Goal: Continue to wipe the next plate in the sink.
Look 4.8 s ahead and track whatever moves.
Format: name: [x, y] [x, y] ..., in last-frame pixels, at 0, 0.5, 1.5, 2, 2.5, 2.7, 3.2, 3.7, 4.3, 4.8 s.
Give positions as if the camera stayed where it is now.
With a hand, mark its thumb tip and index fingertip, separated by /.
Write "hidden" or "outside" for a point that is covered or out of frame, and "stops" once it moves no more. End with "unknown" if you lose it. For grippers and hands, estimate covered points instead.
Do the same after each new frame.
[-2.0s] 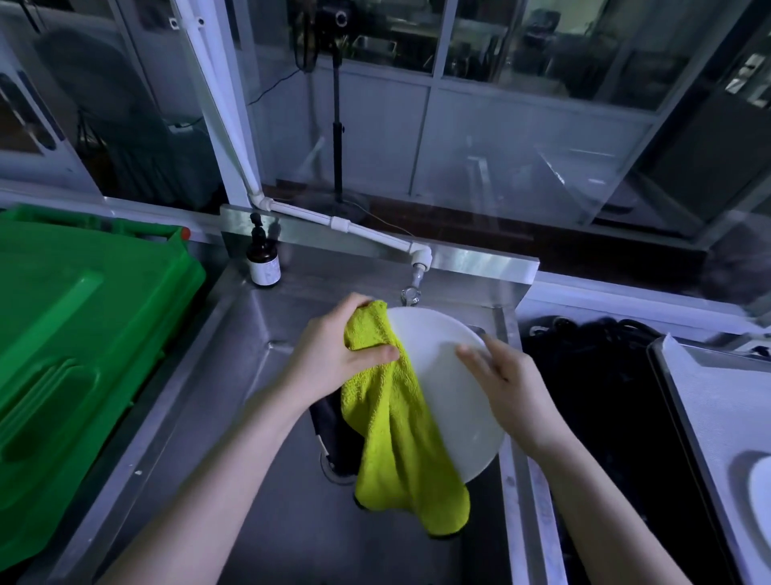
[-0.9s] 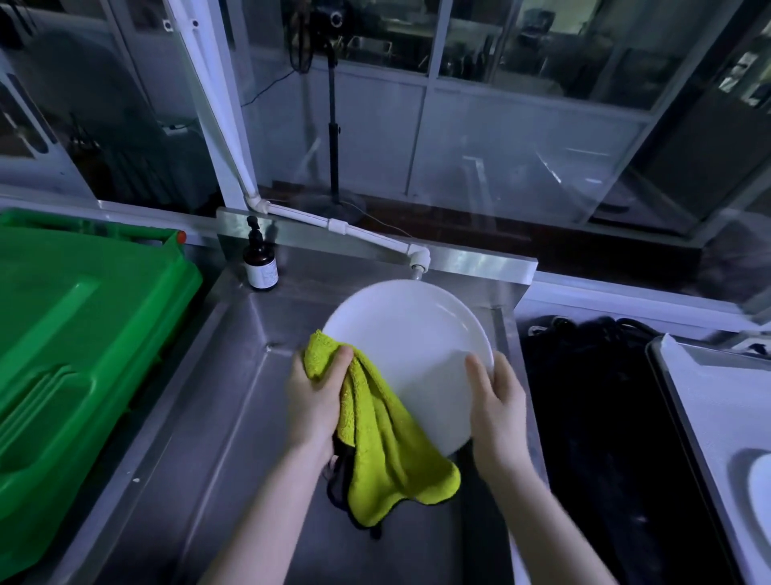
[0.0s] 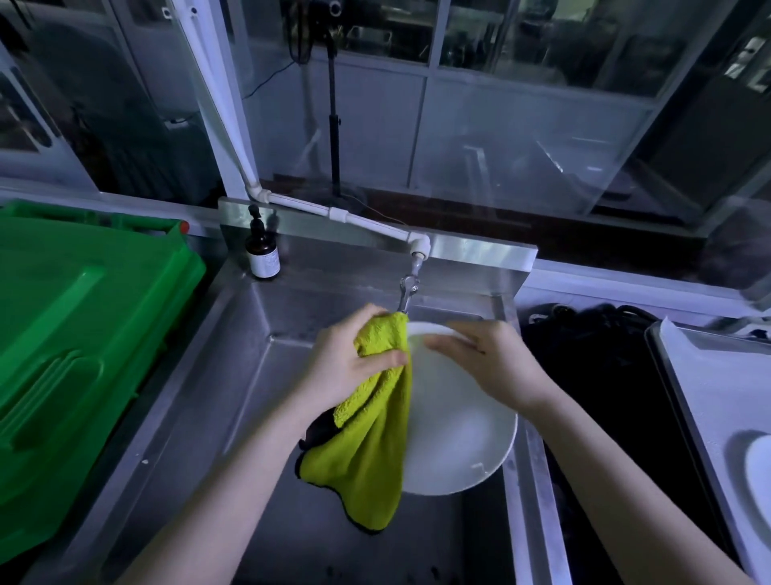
yellow-green and black cloth: [367, 422] [357, 420] [373, 420] [347, 445] [353, 448] [352, 433] [344, 429] [374, 440] [361, 425] [350, 411]
round white plate: [436, 408] [421, 407] [425, 375] [429, 440] [423, 425] [424, 407] [419, 423] [400, 367] [403, 367] [422, 412]
left hand: [412, 356]/[396, 324] [383, 354]/[368, 336] [369, 348]/[346, 307] [397, 376]/[396, 332] [378, 373]/[372, 327] [366, 355]/[352, 326] [383, 358]/[372, 322] [337, 350]/[325, 339] [339, 338]/[328, 337] [390, 349]/[381, 325]
right hand: [427, 334]/[469, 357] [439, 346]/[449, 361] [488, 339]/[478, 375] [427, 348]/[462, 368] [443, 341]/[472, 367] [453, 324]/[484, 358] [427, 348]/[436, 359] [457, 342]/[451, 371] [461, 344]/[447, 370] [420, 333]/[439, 357]

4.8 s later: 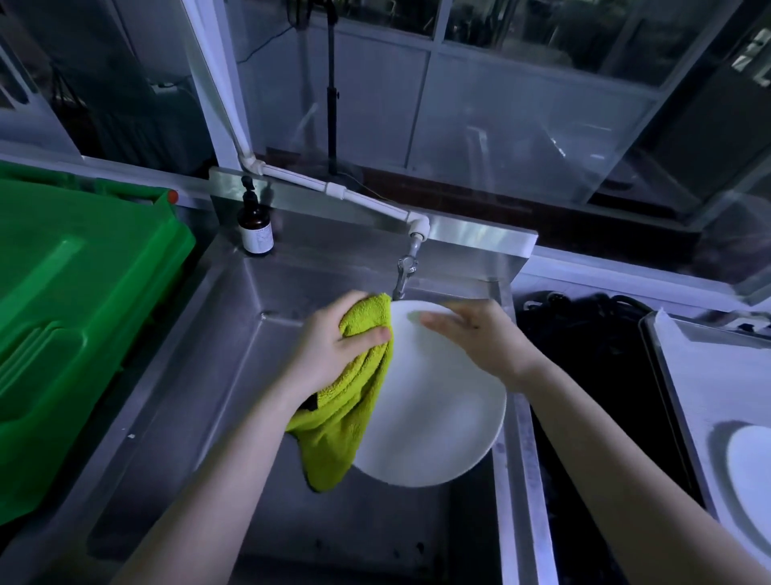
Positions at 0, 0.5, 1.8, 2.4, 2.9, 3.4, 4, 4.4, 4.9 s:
yellow-green and black cloth: [345, 391] [336, 386] [324, 368] [373, 291] [347, 348] [398, 339] [396, 349] [395, 336] [405, 338]
round white plate: [418, 393] [405, 363] [376, 346] [398, 347] [398, 353] [421, 326] [407, 335] [402, 340] [399, 346]
left hand: [388, 329]/[380, 304] [353, 309]/[343, 299] [270, 290]/[289, 304] [392, 310]/[398, 270] [375, 296]/[380, 263] [425, 382]/[429, 340] [416, 344]/[425, 314] [421, 338]/[436, 301] [431, 351]/[449, 314]
right hand: [419, 313]/[437, 339] [435, 307]/[439, 316] [407, 374]/[382, 356] [414, 346]/[402, 348] [422, 351]/[412, 349] [463, 329]/[447, 323] [450, 341]/[428, 335] stops

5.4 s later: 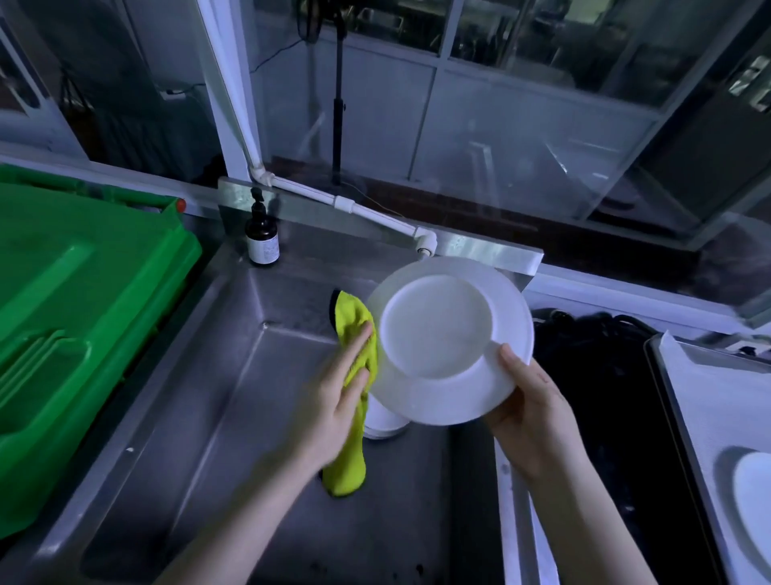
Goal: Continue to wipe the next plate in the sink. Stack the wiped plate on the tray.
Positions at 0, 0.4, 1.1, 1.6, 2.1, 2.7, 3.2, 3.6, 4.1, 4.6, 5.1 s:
yellow-green and black cloth: [353, 392] [411, 367] [424, 375] [383, 398] [397, 385] [365, 412] [408, 450] [530, 494] [694, 537] [711, 541] [735, 542]
round white plate: [446, 340] [418, 355] [424, 387] [447, 365] [444, 365] [451, 369] [500, 389] [627, 428] outside outside outside
left hand: [367, 365]/[374, 323] [435, 378]/[449, 343] [438, 393]/[473, 365] [393, 367]/[409, 332] [418, 375]/[433, 339] [384, 343]/[390, 322] [440, 371]/[441, 334] [561, 397]/[561, 361] outside outside outside
right hand: [502, 351]/[479, 337] [465, 360]/[443, 350] [455, 388]/[438, 381] [496, 369]/[474, 360] [483, 374]/[465, 364] [473, 412]/[458, 383] [518, 460]/[499, 413] [701, 462]/[700, 449] outside outside outside

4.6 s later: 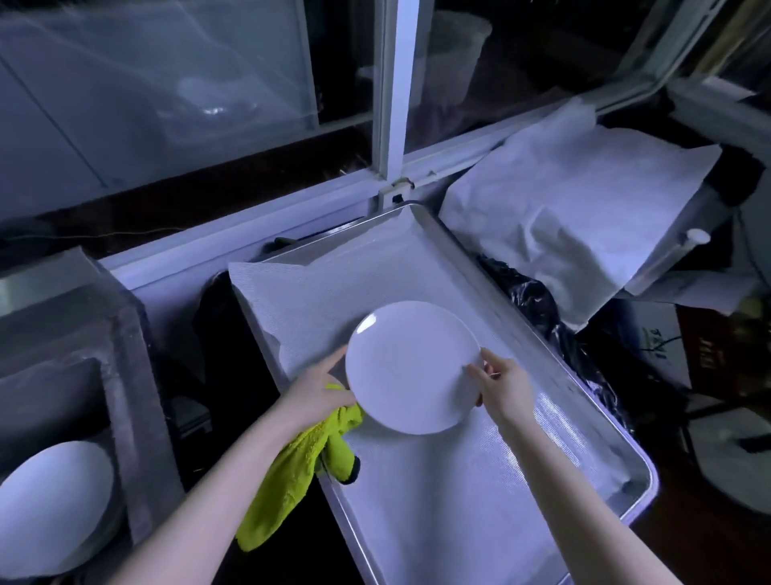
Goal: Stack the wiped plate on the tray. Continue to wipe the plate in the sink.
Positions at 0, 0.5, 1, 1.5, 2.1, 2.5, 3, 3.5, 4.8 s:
yellow-green and black cloth: [299, 464] [307, 454] [281, 468] outside outside outside outside outside outside
round white plate: [414, 367] [413, 364] [407, 352] stops
round white plate: [51, 508] [51, 508] [51, 508] [51, 508] [51, 508] [51, 508] [60, 501] [53, 509] outside
left hand: [358, 403]/[357, 343] [357, 392]/[371, 339] [314, 394]/[320, 362] outside outside outside [9, 538]/outside outside/[2, 521] outside
right hand: [473, 375]/[490, 387] [466, 369]/[468, 374] [386, 382]/[391, 353] outside/[3, 508] outside [21, 503]/[46, 476] [78, 492]/[101, 451] [81, 484]/[88, 467] outside

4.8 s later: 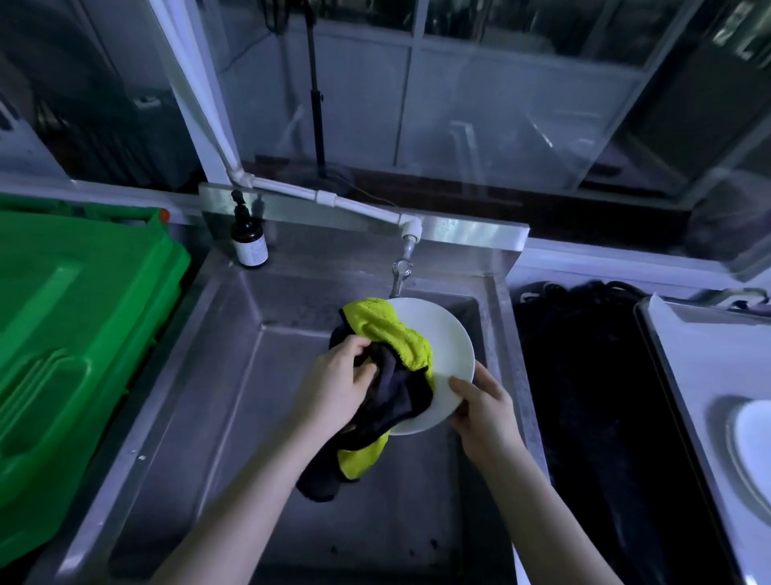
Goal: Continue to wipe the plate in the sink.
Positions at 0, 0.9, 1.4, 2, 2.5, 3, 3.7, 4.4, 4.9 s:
yellow-green and black cloth: [376, 386] [391, 410] [410, 408] [429, 407] [414, 396] [342, 378] [307, 385] [360, 407] [382, 405]
round white plate: [416, 365] [423, 403] [454, 382] [467, 387] [462, 354] [409, 320] [402, 365] [467, 399] [456, 341]
left hand: [374, 366]/[371, 343] [487, 416]/[511, 351] [474, 424]/[504, 368] [511, 407]/[536, 343] [471, 412]/[508, 350] [385, 384]/[396, 324] [363, 291]/[349, 275] [455, 337]/[431, 305] [404, 292]/[386, 297]
right hand: [447, 385]/[443, 357] [487, 431]/[476, 381] [509, 413]/[501, 372] [526, 427]/[514, 391] [516, 395]/[509, 358] [464, 353]/[457, 307] [451, 298]/[449, 323] [481, 307]/[507, 335] [543, 303]/[528, 310]

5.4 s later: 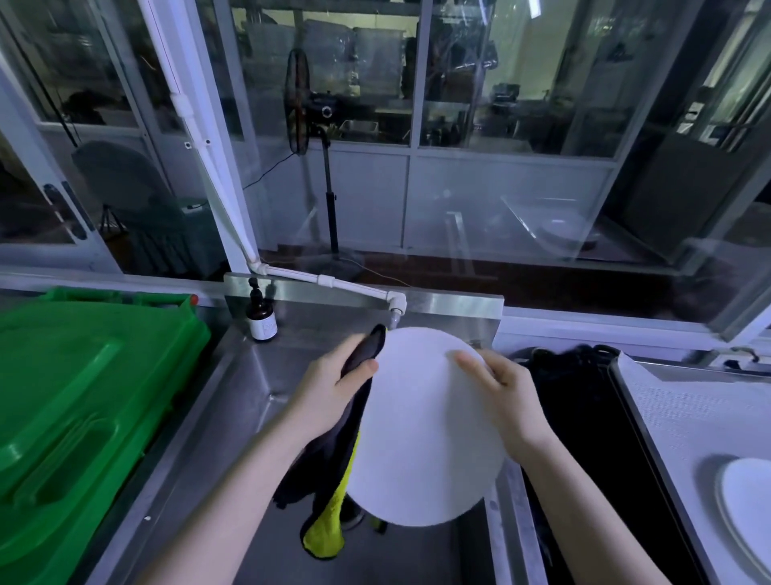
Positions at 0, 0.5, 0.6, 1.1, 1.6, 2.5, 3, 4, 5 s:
yellow-green and black cloth: [330, 452] [339, 442] [349, 454] [323, 439] [324, 461] [333, 421] [331, 450] [344, 459] [321, 456]
round white plate: [419, 426] [419, 406] [410, 379] [418, 425] [414, 436] [417, 394] [417, 417] [400, 373] [413, 424]
left hand: [378, 359]/[382, 339] [376, 347]/[364, 350] [354, 349]/[350, 360] [403, 357]/[375, 367] [401, 374]/[393, 359] [378, 340]/[351, 360] [388, 352]/[363, 363] [339, 342]/[340, 360] [399, 359]/[365, 367]
right hand: [453, 351]/[463, 382] [453, 332]/[466, 369] [476, 343]/[469, 377] [421, 345]/[449, 374] [406, 355]/[445, 380] [445, 324]/[457, 358] [421, 339]/[450, 368] [456, 341]/[451, 370] [405, 362]/[436, 373]

